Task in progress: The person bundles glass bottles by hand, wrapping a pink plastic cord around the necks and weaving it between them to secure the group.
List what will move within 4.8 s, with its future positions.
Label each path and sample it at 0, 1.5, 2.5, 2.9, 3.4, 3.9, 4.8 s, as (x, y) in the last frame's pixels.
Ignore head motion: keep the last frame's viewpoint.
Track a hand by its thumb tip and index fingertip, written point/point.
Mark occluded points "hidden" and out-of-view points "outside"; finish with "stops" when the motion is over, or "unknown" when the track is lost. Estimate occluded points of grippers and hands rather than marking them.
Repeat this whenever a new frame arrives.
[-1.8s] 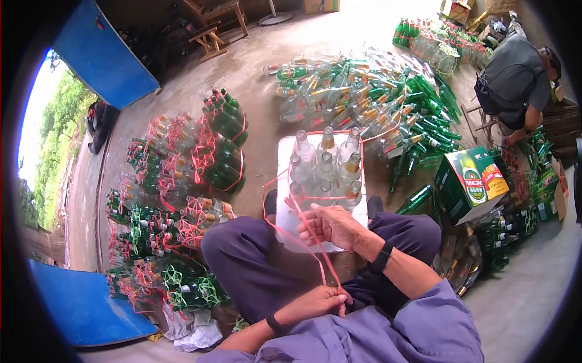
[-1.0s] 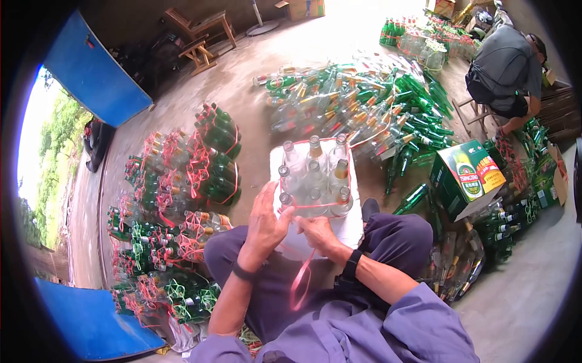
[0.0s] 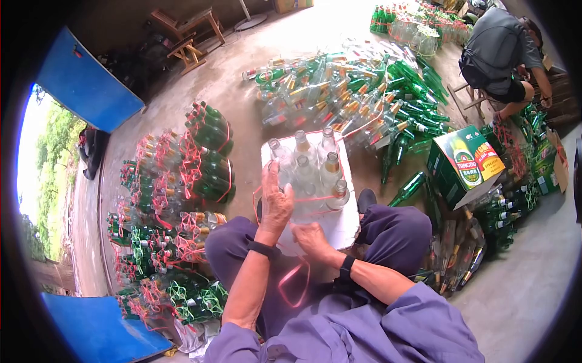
pink plastic cord: (295, 229) (288, 229) (284, 208) (281, 211) (284, 207) stops
left hand: (288, 187)/(275, 160) (276, 196)/(282, 205) (274, 199)/(282, 201) (273, 198)/(281, 206) (272, 198)/(276, 214) (273, 198)/(279, 213) (272, 198)/(277, 190)
right hand: (292, 234)/(294, 234) (288, 237)/(292, 252) (299, 196)/(306, 189) (299, 203)/(305, 199) (301, 196)/(305, 180) (295, 148)/(303, 139) (291, 135)/(306, 132)

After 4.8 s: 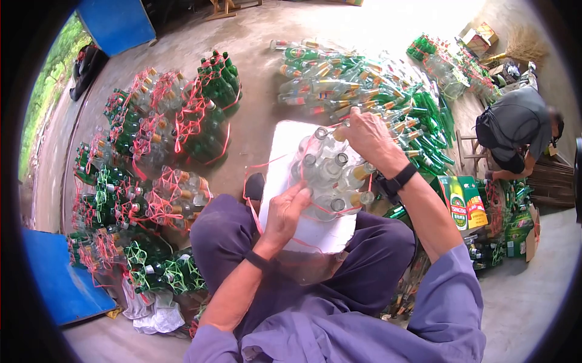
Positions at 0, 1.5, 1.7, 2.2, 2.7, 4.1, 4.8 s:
clear glass bottle: hidden hidden hidden (420, 270) (420, 272) (430, 218) (374, 192)
bundle of clear glass bottles: (331, 171) (342, 174) (344, 176) (345, 180) (347, 180) (342, 177) (338, 173)
left hand: (306, 190)/(307, 182) (304, 190)/(308, 183) (304, 188)/(309, 182) (301, 185)/(306, 178) (304, 186)/(307, 179) (304, 190)/(309, 191) (306, 190)/(298, 214)
right hand: (342, 129)/(356, 133) (409, 180)/(413, 176) (415, 240)/(421, 241) (358, 308)/(358, 310) (403, 297)/(409, 297) (452, 257)/(445, 262) (434, 218)/(435, 219)

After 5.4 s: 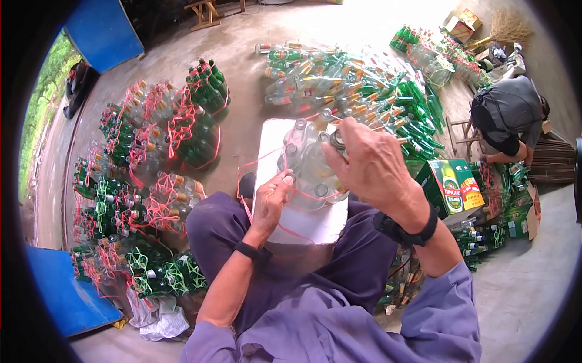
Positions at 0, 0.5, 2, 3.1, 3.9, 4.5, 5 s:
pink plastic cord: (296, 191) (297, 191) (298, 203) (297, 196) stops
bundle of clear glass bottles: (315, 163) (314, 161) (332, 152) (319, 164) (315, 163) stops
right hand: (329, 147)/(350, 142) (318, 132)/(343, 131) (308, 143)/(316, 132) (321, 136)/(336, 131) (315, 142)/(329, 138) (320, 143)/(337, 140) (313, 145)/(331, 141)

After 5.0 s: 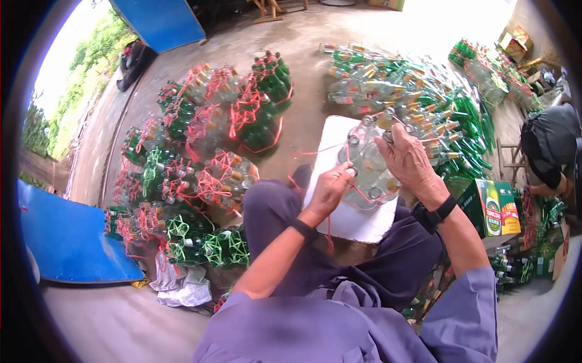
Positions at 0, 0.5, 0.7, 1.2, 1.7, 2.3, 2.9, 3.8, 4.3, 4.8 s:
pink plastic cord: (353, 187) (354, 188) (354, 185) (353, 187) (347, 202) (354, 200) (364, 200) (355, 210) (369, 204) (384, 193)
left hand: (349, 173)/(353, 171) (352, 173)/(355, 170) (351, 171)/(353, 166) (348, 182)/(345, 172) (347, 236)/(350, 233) (344, 249)/(342, 245) (377, 158)/(375, 146) (371, 154)/(373, 150) stops
right hand: (379, 140)/(395, 140) (372, 169)/(385, 164) (372, 165)/(386, 164) (373, 166)/(385, 159) (378, 194)/(383, 178) (352, 237)/(351, 229) (345, 230)/(353, 238) (351, 232)/(349, 243) (376, 226)/(373, 238) (395, 211)/(401, 216)

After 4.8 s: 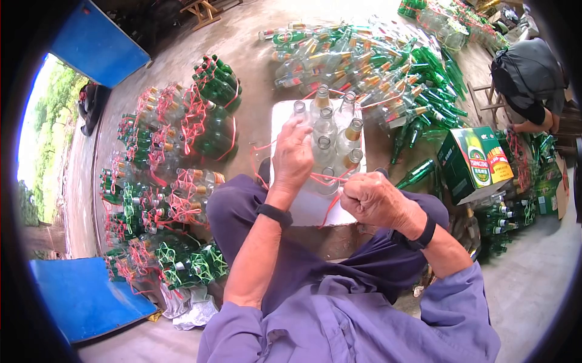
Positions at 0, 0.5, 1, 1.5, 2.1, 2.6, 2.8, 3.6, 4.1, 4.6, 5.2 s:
pink plastic cord: (327, 179) (334, 181) (336, 176) (340, 177) (343, 177) (344, 178) (348, 176) (347, 178) (348, 177) (346, 180) (349, 173)
left hand: (307, 140)/(310, 131) (305, 143)/(310, 131) (308, 154)/(308, 135) (321, 181)/(338, 156) (329, 179)/(339, 165) (338, 184)/(335, 173) (340, 183)/(335, 174) (338, 183)/(335, 173) (341, 186)/(352, 165) (337, 180)/(350, 168) (347, 176)/(349, 165)
right hand: (346, 196)/(354, 200) (348, 188)/(356, 192) (346, 182)/(353, 191) (347, 178)/(347, 188) (348, 177)/(350, 189) (351, 170)/(351, 186) (364, 165)/(364, 187) (350, 188)/(351, 194) (337, 173)/(343, 190) (339, 174)/(345, 189) (343, 179)/(342, 179)

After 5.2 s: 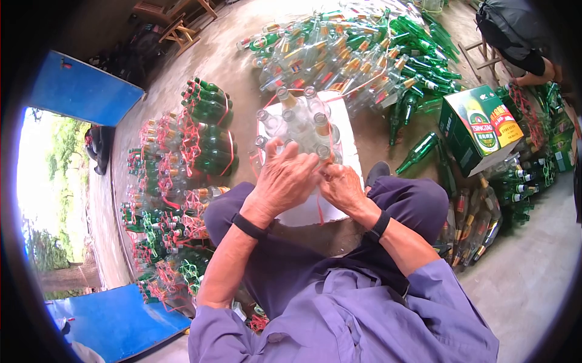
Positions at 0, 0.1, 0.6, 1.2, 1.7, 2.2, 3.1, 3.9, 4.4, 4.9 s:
pink plastic cord: (321, 171) (322, 170) (322, 172) (320, 177) (320, 184) (320, 178) (306, 165) (311, 173) (316, 178) (316, 176)
bundle of clear glass bottles: (296, 139) (296, 139) (296, 139) (296, 139) (296, 139) (296, 139) (296, 139) (290, 143) (291, 146) (289, 151)
left hand: (316, 174)/(313, 163) (317, 175)/(313, 164) (315, 174)/(312, 162) (311, 175)/(310, 165) (312, 174)/(307, 170) (311, 175)/(300, 170) (283, 138)/(288, 134) (303, 186)/(299, 142) (304, 183)/(298, 144) (297, 197)/(287, 167)
right hand: (319, 177)/(321, 176) (322, 177)/(318, 174) (322, 182)/(320, 176) (325, 182)/(320, 175) (325, 192)/(323, 188) (319, 178)/(325, 189) (317, 172)/(313, 176) (319, 181)/(327, 196) (326, 190)/(336, 198) (331, 195)/(341, 201)

